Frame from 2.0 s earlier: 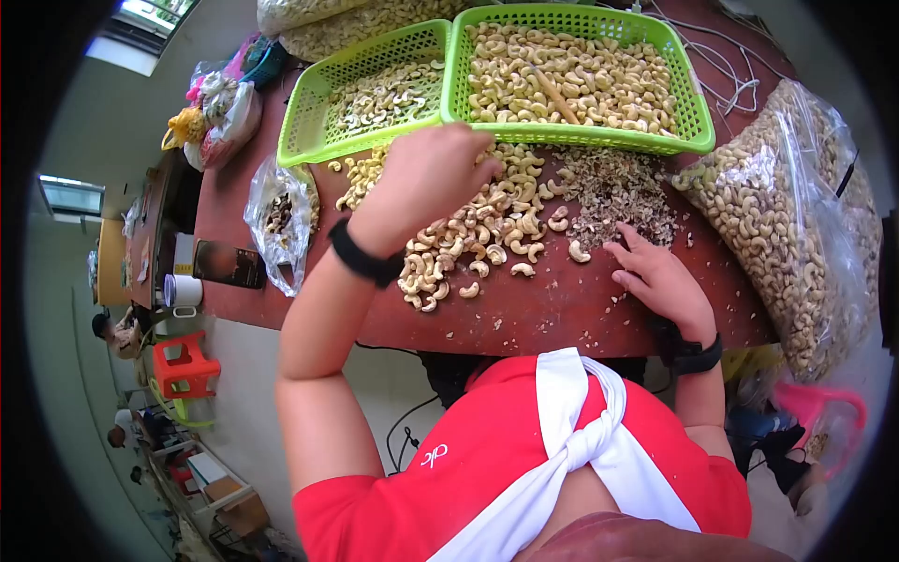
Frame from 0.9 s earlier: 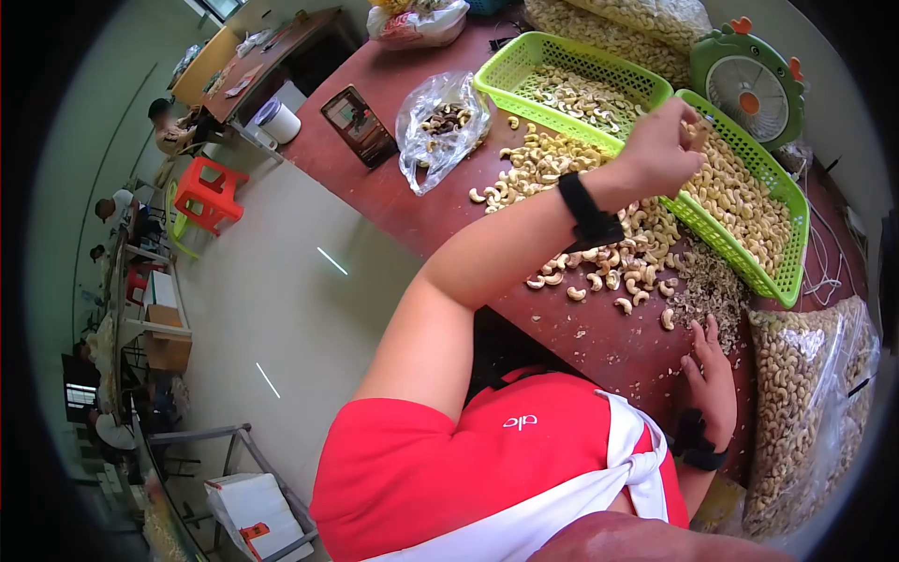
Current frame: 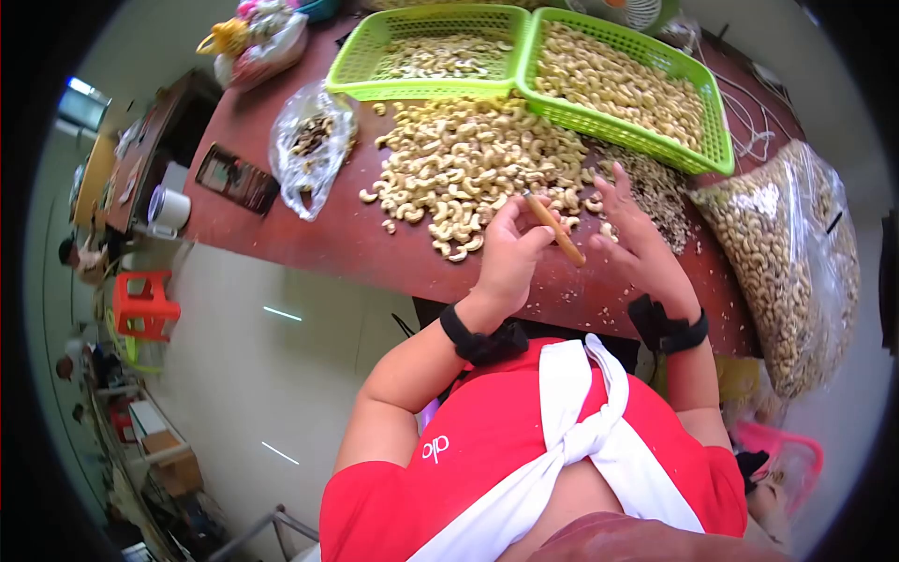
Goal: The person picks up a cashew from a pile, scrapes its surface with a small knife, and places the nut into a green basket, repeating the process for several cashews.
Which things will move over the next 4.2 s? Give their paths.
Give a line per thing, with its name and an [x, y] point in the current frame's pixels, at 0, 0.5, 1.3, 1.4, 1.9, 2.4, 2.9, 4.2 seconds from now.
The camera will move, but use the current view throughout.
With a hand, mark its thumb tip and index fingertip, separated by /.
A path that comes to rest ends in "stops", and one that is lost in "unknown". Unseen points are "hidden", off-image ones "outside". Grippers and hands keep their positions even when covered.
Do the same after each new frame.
small wooden-handled knife: [555, 230] [569, 205] [606, 211] [625, 203] [641, 216] [647, 207] [595, 241] [634, 220]
left hand: [553, 227]/[549, 202] [576, 218]/[575, 196] [600, 214]/[600, 196] [586, 206]/[586, 188] [586, 205]/[586, 193] [346, 136]/[316, 124] [596, 247]/[595, 250] [532, 196]/[525, 189]
right hand: [596, 239]/[598, 179] [578, 225]/[575, 189] [613, 219]/[597, 219] [634, 211]/[618, 217] [649, 221]/[636, 228] [655, 213]/[641, 218] [605, 254]/[592, 250] [636, 228]/[627, 234]

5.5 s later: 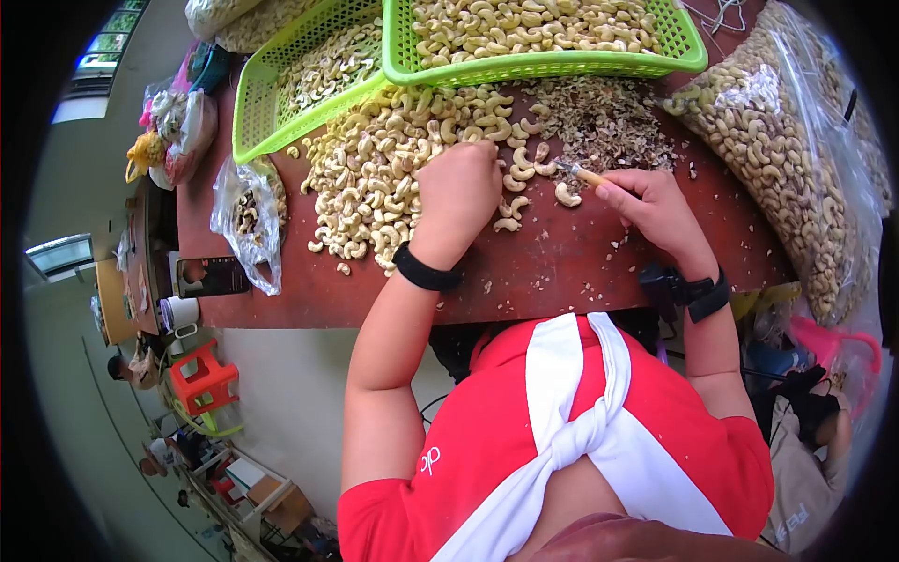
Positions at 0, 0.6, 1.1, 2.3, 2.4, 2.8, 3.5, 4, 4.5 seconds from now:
small wooden-handled knife: [593, 178] [589, 185] [604, 163] [510, 204] [500, 211] [479, 230] [488, 223] [508, 194] [531, 185]
left hand: [489, 165]/[483, 161] [500, 166]/[498, 165] [136, 197]/[127, 172] [442, 218]/[444, 198] [436, 224]/[439, 199] [436, 227]/[431, 216] [444, 224]/[431, 218] [429, 222]/[432, 214] [429, 215]/[447, 195]
right hand: [601, 189]/[596, 191] [597, 196]/[592, 196] [610, 177]/[600, 181] [518, 219]/[519, 212] [507, 225]/[510, 219] [493, 243]/[494, 237] [499, 233]/[499, 231] [518, 205]/[517, 213] [540, 195]/[536, 209]

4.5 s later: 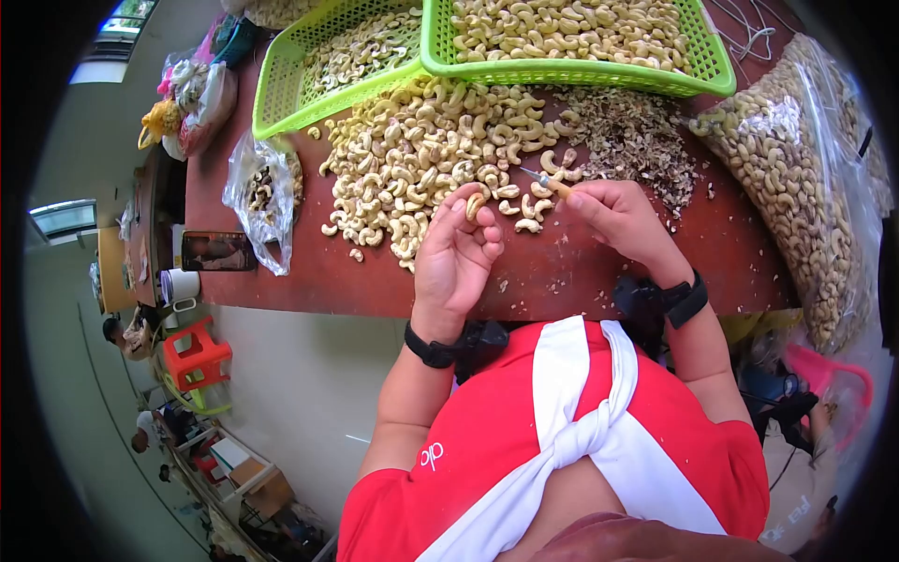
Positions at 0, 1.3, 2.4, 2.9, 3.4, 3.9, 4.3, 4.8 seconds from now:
small wooden-handled knife: [560, 188] [519, 209] [522, 218] [507, 222] [513, 213] [623, 185] [617, 193] [571, 206]
cashew nut: [475, 205] [509, 233] [467, 208] [459, 204] [465, 201] [444, 207] hidden hidden
left hand: [457, 208]/[476, 189] [499, 213]/[507, 204] [470, 215]/[463, 194] [460, 218]/[448, 197] [466, 211]/[452, 197] [459, 199]/[414, 182] [512, 193]/[515, 184] [488, 197]/[493, 173]
right hand: [570, 199]/[562, 213] [515, 218]/[510, 210] [524, 231]/[540, 248] [511, 233]/[519, 250] [513, 227]/[530, 244] [621, 197]/[620, 220] [617, 205]/[626, 225] [571, 221]/[583, 230]

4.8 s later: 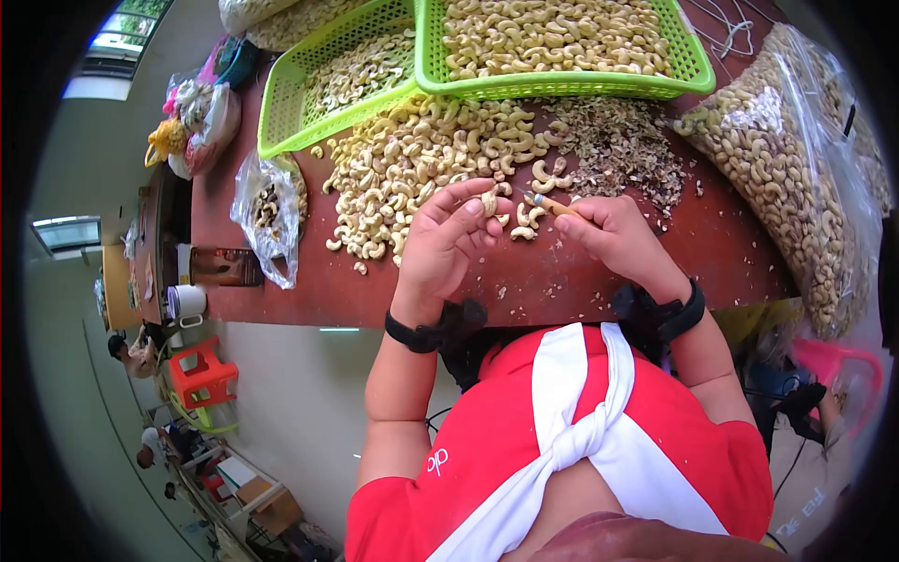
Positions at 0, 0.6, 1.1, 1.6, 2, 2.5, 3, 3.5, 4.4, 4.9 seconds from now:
small wooden-handled knife: [560, 209] [544, 222] [556, 219] [536, 232] [540, 223] [618, 184] [584, 205] [537, 234] [526, 236] [529, 237]
cashew nut: [489, 204] [473, 209] [487, 210] [499, 209] [498, 217] [409, 20] hidden hidden hidden hidden
left hand: [481, 204]/[486, 182] [478, 223]/[464, 198] [478, 220]/[477, 210] [494, 219]/[497, 197] [493, 225]/[493, 209] [453, 72]/[373, 20] [527, 218]/[523, 209] [492, 248]/[490, 202] [494, 235]/[483, 199] [495, 239]/[493, 201]
right hand: [561, 223]/[573, 231] [538, 233]/[554, 246] [555, 232]/[568, 246] [541, 244]/[553, 258] [538, 237]/[550, 245] [617, 198]/[625, 219] [584, 218]/[600, 231] [541, 249]/[557, 258] [527, 250]/[545, 258] [530, 251]/[547, 258]

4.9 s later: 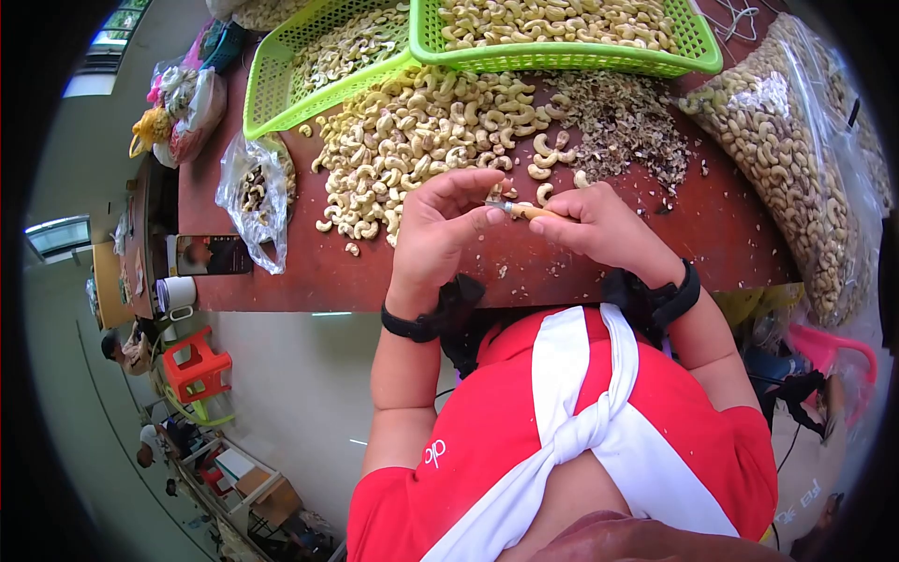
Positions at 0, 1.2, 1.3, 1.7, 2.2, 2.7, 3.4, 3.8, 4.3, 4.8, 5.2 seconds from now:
small wooden-handled knife: [534, 212] [537, 210] [540, 209] [548, 200] [568, 179] [610, 183] [611, 189] [626, 186] [653, 181] [618, 184] [551, 185]
cashew nut: hidden hidden hidden hidden [515, 212] [511, 211] [484, 180] [466, 161] hidden hidden hidden
left hand: [499, 214]/[496, 173] [506, 216]/[504, 180] [508, 216]/[506, 179] [513, 203]/[512, 198] [493, 170]/[500, 149] [568, 234]/[563, 237] [504, 165]/[521, 169] [432, 144]/[469, 129] outside [508, 191]/[515, 182] [497, 189]/[498, 166]
right hand: [536, 227]/[553, 235] [543, 225]/[562, 235] [543, 223]/[562, 232] [552, 214]/[570, 232] [570, 191]/[582, 215] [609, 193]/[619, 218] [611, 200]/[624, 222] [623, 196]/[635, 221] [654, 194]/[653, 220] [624, 198]/[634, 213] [553, 201]/[559, 211]

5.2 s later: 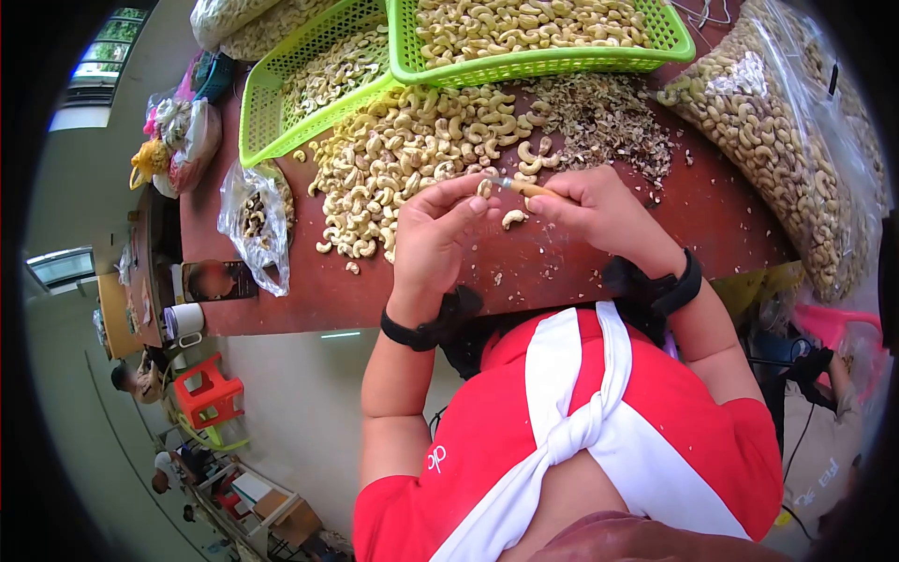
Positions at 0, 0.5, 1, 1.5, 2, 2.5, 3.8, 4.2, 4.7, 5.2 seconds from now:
small wooden-handled knife: [532, 190] [512, 202] [512, 199] [515, 189] [520, 185] [530, 182] [523, 195] [518, 197] [521, 189] [523, 189]
cashew nut: [486, 187] [474, 186] [472, 187] [477, 188] [482, 191] [472, 170] [474, 190] [472, 196] [475, 194] [484, 181]
left hand: [481, 199]/[481, 177] [474, 205]/[467, 179] [472, 200]/[465, 180] [478, 200]/[469, 182] [484, 201]/[474, 183] [459, 181]/[467, 164] [477, 199]/[464, 185] [475, 200]/[469, 187] [469, 196]/[466, 190] [476, 190]/[476, 175]
right hand: [535, 205]/[544, 214] [517, 219]/[529, 226] [513, 213]/[520, 216] [514, 203]/[522, 211] [518, 200]/[531, 211] [530, 194]/[547, 215] [528, 210]/[548, 218] [525, 213]/[541, 218] [525, 206]/[540, 209] [527, 203]/[545, 212]

